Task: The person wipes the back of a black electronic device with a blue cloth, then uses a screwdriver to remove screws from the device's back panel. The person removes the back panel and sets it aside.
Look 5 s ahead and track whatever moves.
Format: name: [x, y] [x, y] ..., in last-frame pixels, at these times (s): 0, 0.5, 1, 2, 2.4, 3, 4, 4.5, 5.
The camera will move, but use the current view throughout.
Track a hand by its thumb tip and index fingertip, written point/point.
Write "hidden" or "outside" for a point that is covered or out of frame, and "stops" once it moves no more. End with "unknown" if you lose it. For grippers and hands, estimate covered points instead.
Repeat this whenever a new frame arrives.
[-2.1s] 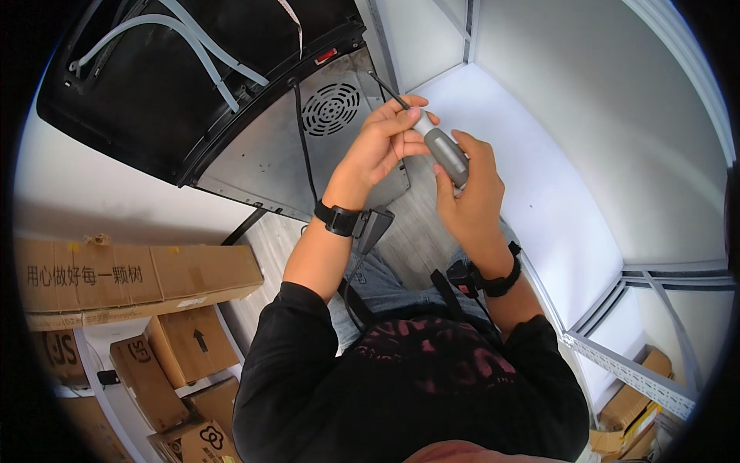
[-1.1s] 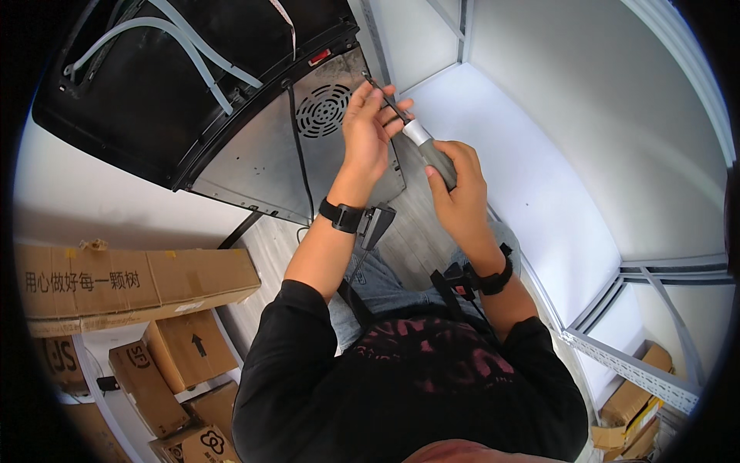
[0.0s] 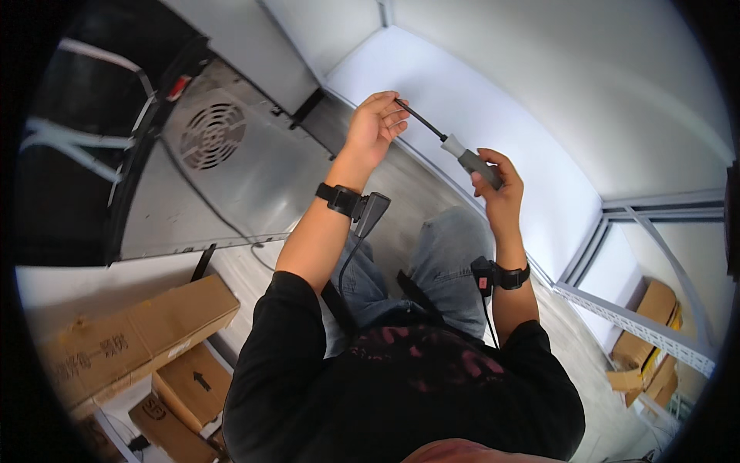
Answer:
gray-handled screwdriver: [459, 152] [512, 198] [521, 215] [353, 159] [344, 148] [342, 147] [331, 145] [327, 145] [339, 143]
small screw: [394, 98] hidden hidden [478, 164] stops
left hand: [389, 95]/[394, 96] [462, 151]/[462, 150] [477, 167]/[478, 163] [294, 109]/[316, 101] [279, 107]/[299, 95] [274, 109]/[293, 97] [281, 110]/[300, 107] [284, 109]/[301, 110] [291, 107]/[309, 103]
right hand: [473, 173]/[478, 155] [525, 208]/[525, 202] [533, 227]/[532, 223] [372, 186]/[372, 156] [365, 167]/[362, 146] [364, 159]/[357, 146] [349, 175]/[346, 142] [350, 184]/[356, 152] [364, 172]/[384, 137]

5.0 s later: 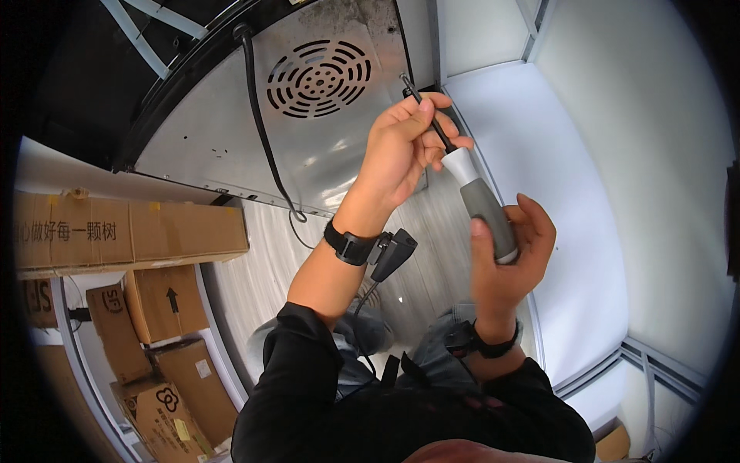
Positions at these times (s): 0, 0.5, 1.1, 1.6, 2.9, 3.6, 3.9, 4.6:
gray-handled screwdriver: [465, 174] [461, 171] [467, 173] [459, 177] [560, 233] [596, 230] [590, 221] [471, 196]
small screw: [402, 76] [402, 76] [402, 76] [402, 76] [519, 160] hidden hidden [540, 251]
left hand: [430, 98]/[450, 106] [444, 134]/[456, 121] [459, 143]/[474, 132] [439, 133]/[455, 116] [502, 151]/[509, 154] [536, 239]/[539, 237] [533, 235]/[538, 229] [419, 119]/[442, 115]
right hand: [475, 223]/[517, 198] [467, 230]/[512, 195] [473, 221]/[508, 191] [462, 225]/[491, 198] [565, 259]/[578, 248] [601, 253]/[603, 246] [595, 243]/[598, 237] [487, 228]/[492, 212]

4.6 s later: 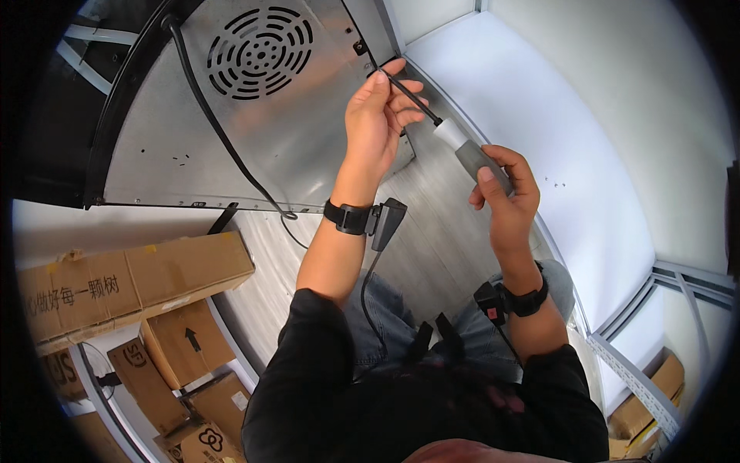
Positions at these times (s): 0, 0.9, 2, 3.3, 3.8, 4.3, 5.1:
gray-handled screwdriver: [457, 140] [430, 136] [433, 136] [436, 137] [457, 146] [559, 171] [601, 161]
small screw: [369, 73] [369, 73] [369, 73] [371, 71] [389, 75] [511, 106] hidden
left hand: [379, 77]/[403, 69] [368, 72]/[388, 65] [409, 91]/[419, 84] [365, 72]/[392, 66] [378, 73]/[402, 69] [490, 103]/[497, 105] [532, 182]/[536, 175]
right hand: [483, 169]/[484, 151] [456, 163]/[456, 151] [442, 175]/[464, 140] [448, 179]/[458, 146] [468, 187]/[478, 155] [568, 199]/[574, 180] [604, 187]/[611, 173]

